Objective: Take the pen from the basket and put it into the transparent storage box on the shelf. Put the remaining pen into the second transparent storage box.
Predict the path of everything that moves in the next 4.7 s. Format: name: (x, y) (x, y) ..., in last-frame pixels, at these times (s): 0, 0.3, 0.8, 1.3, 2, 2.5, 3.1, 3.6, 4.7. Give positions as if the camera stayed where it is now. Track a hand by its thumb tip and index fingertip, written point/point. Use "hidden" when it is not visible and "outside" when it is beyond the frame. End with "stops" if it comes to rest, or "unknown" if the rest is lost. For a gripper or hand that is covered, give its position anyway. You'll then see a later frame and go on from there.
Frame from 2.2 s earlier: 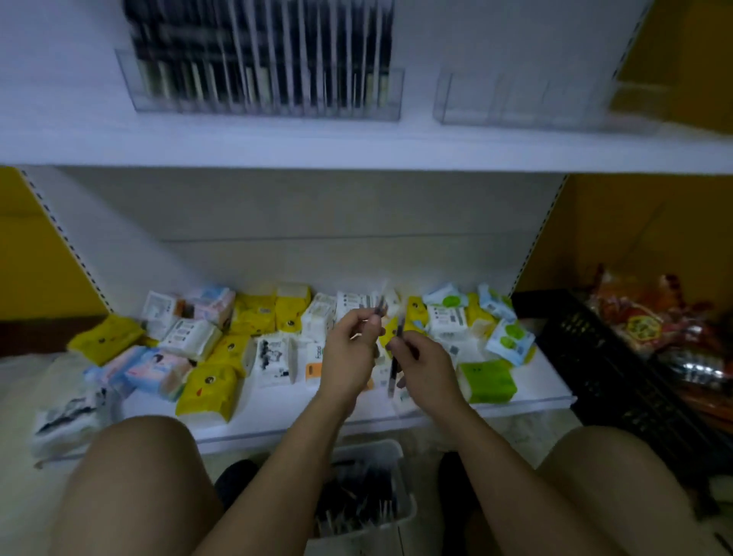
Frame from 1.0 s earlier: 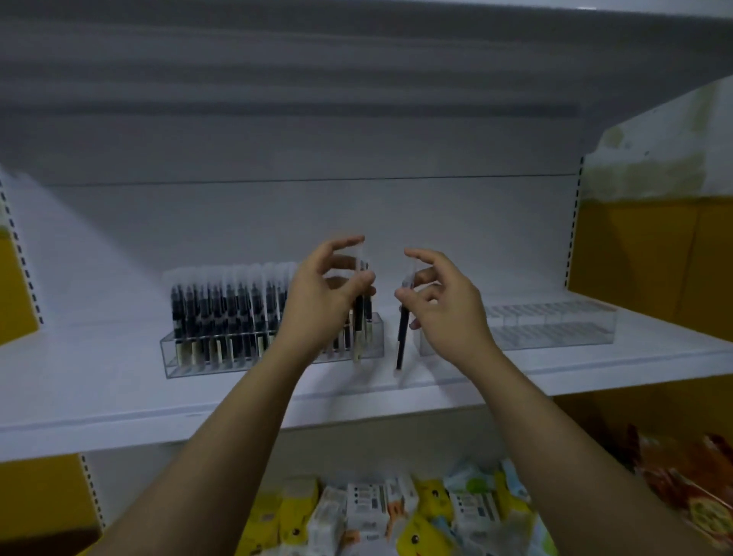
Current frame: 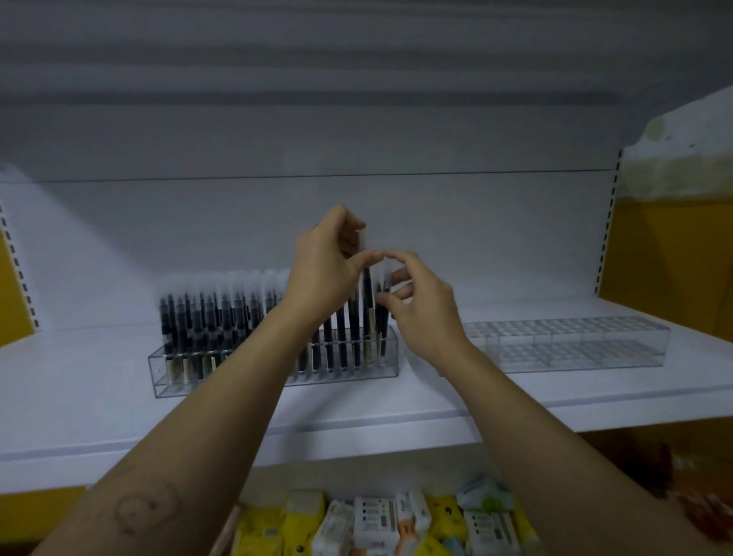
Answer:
black pen with clear cap: (365, 287) (367, 303) (366, 318) (367, 321) (367, 321) (367, 321) hidden hidden hidden
left hand: (383, 251)/(364, 229) (385, 256)/(371, 247) (371, 276)/(367, 263) (365, 296)/(362, 258) (379, 487)/(380, 438) outside outside outside outside
right hand: (380, 289)/(382, 248) (381, 305)/(376, 245) (382, 290)/(372, 246) (380, 295)/(376, 252) (411, 474)/(406, 415) outside outside outside outside

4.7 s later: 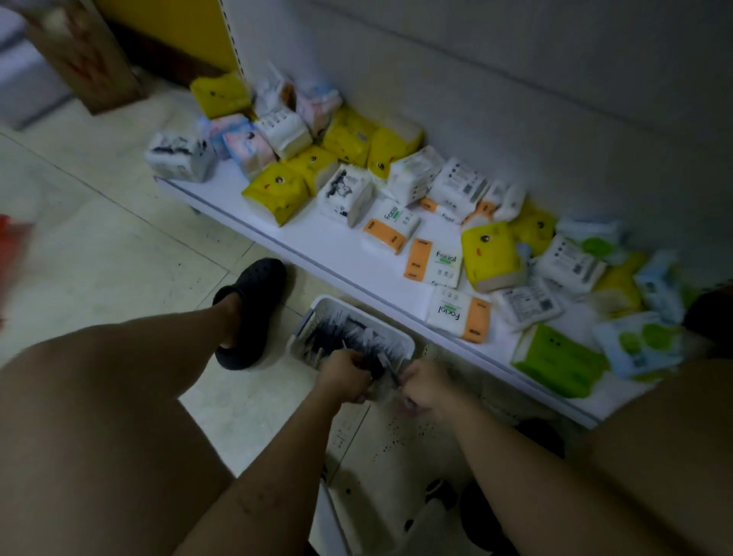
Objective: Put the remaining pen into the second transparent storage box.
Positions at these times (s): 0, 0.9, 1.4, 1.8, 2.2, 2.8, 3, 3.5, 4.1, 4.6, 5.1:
black pen with clear cap: (347, 353) (695, 76) hidden hidden hidden hidden hidden hidden outside hidden hidden
black pen with clear cap: (393, 375) outside hidden hidden hidden hidden hidden hidden outside hidden hidden
left hand: (367, 378)/(364, 359) (725, 195)/outside unknown
right hand: (408, 391)/(399, 390) outside unknown

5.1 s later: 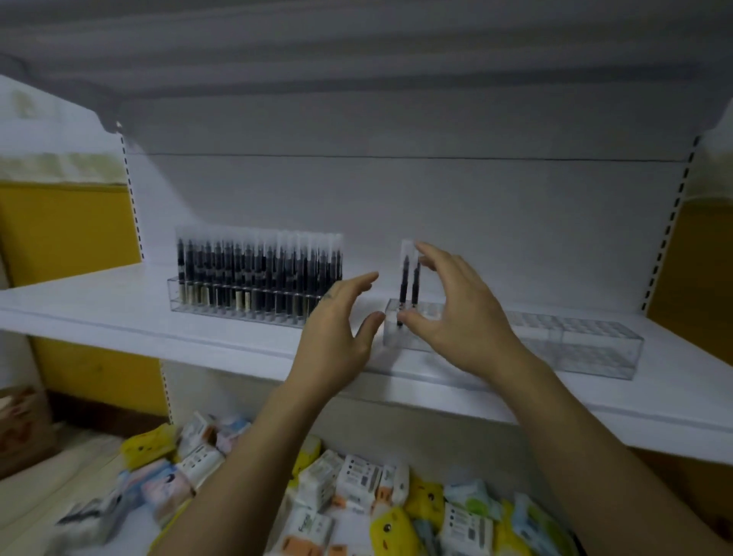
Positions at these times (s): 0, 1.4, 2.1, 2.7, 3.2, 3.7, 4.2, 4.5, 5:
black pen with clear cap: hidden hidden outside outside outside outside (378, 489) (426, 374) (407, 252)
black pen with clear cap: hidden hidden hidden outside outside outside (388, 484) (447, 369) (448, 250)
left hand: (382, 310)/(377, 270) outside outside outside outside outside (380, 443)/(385, 412) (436, 332)/(440, 303) (411, 208)/(406, 190)
right hand: (397, 310)/(418, 238) outside outside outside outside outside (381, 468)/(380, 477) (444, 343)/(472, 266) (453, 219)/(469, 186)

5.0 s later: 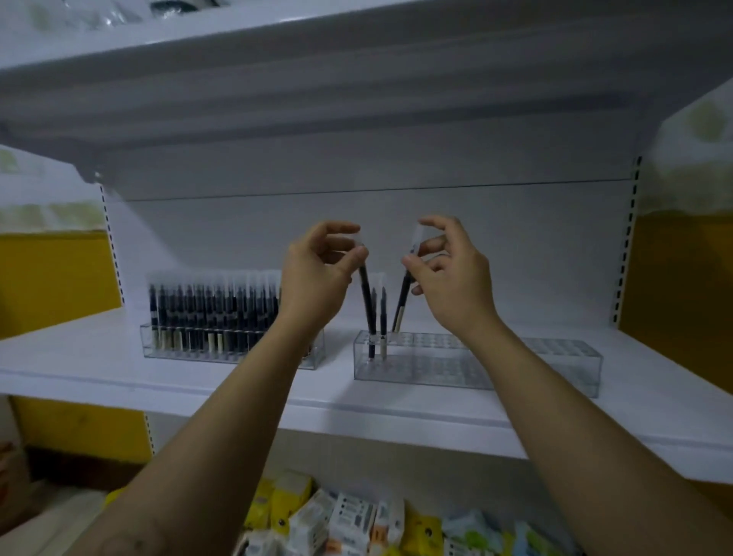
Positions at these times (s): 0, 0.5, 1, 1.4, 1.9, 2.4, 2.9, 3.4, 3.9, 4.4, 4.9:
black pen with clear cap: (365, 287) (366, 288) (371, 307) (371, 318) stops
black pen with clear cap: (407, 281) (387, 300) (383, 319) stops
left hand: (364, 245)/(358, 229) (365, 250)/(361, 236) (372, 277)/(369, 260) (373, 290)/(371, 273) (354, 345)/(345, 299) outside/(270, 527) outside outside outside outside outside
right hand: (406, 252)/(419, 220) (382, 278)/(389, 251) (382, 305)/(377, 266) (383, 307)/(379, 266) (365, 347)/(375, 294) outside outside outside outside outside outside

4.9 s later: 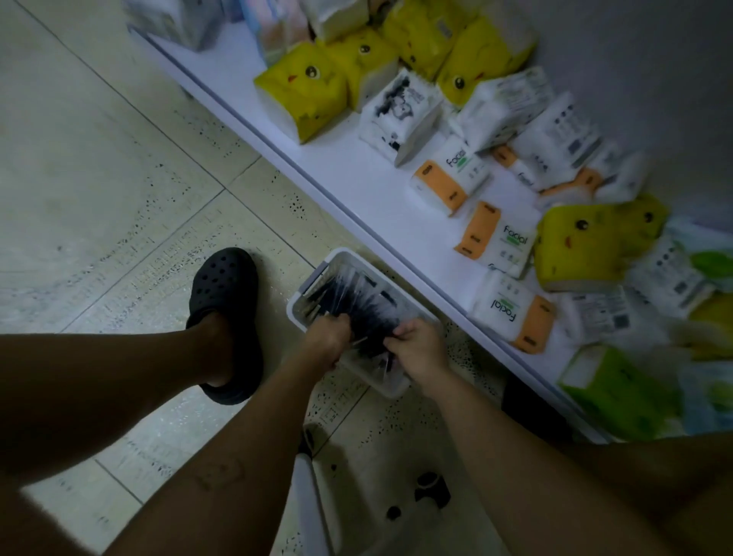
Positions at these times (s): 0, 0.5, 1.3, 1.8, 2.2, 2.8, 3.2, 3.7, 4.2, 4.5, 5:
black pen with clear cap: (339, 312) (440, 280) hidden hidden hidden hidden hidden hidden hidden hidden hidden
black pen with clear cap: (392, 353) (456, 340) hidden hidden hidden hidden hidden hidden hidden hidden hidden
left hand: (344, 318)/(350, 334) (442, 306)/(445, 306) unknown
right hand: (385, 342)/(393, 336) (459, 325)/(458, 352) unknown

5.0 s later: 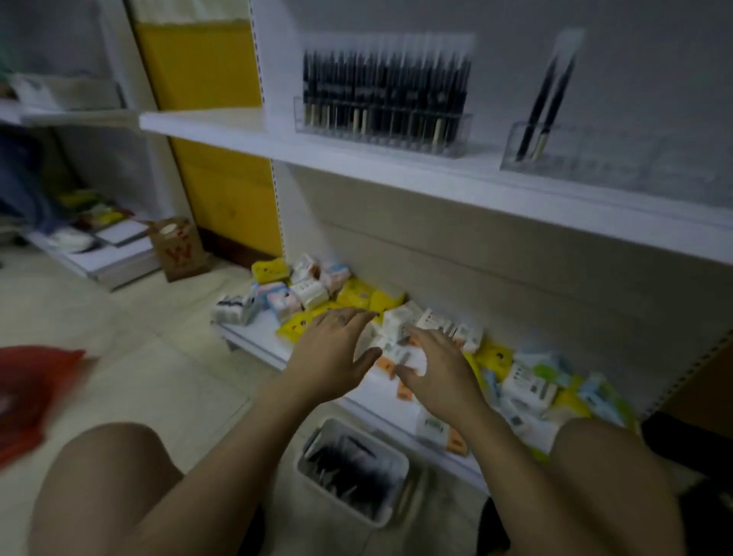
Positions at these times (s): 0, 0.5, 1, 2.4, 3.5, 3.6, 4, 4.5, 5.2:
black pen with clear cap: hidden hidden hidden hidden (367, 401) (371, 385) (399, 345) (470, 225) (631, 41)
black pen with clear cap: hidden hidden hidden hidden (388, 422) (395, 408) (423, 349) (501, 233) (665, 59)
left hand: (385, 345)/(373, 312) (364, 442)/(353, 423) (351, 477)/(347, 475) (350, 469)/(351, 454) (365, 408)/(367, 419) (369, 393)/(373, 399) (401, 327)/(390, 276) (485, 190)/(486, 150) outside
right hand: (392, 361)/(404, 322) (374, 458)/(382, 433) (371, 485)/(377, 490) (365, 485)/(365, 491) (379, 425)/(385, 430) (386, 412)/(392, 408) (409, 341)/(433, 281) (495, 202)/(507, 151) (662, 4)/outside

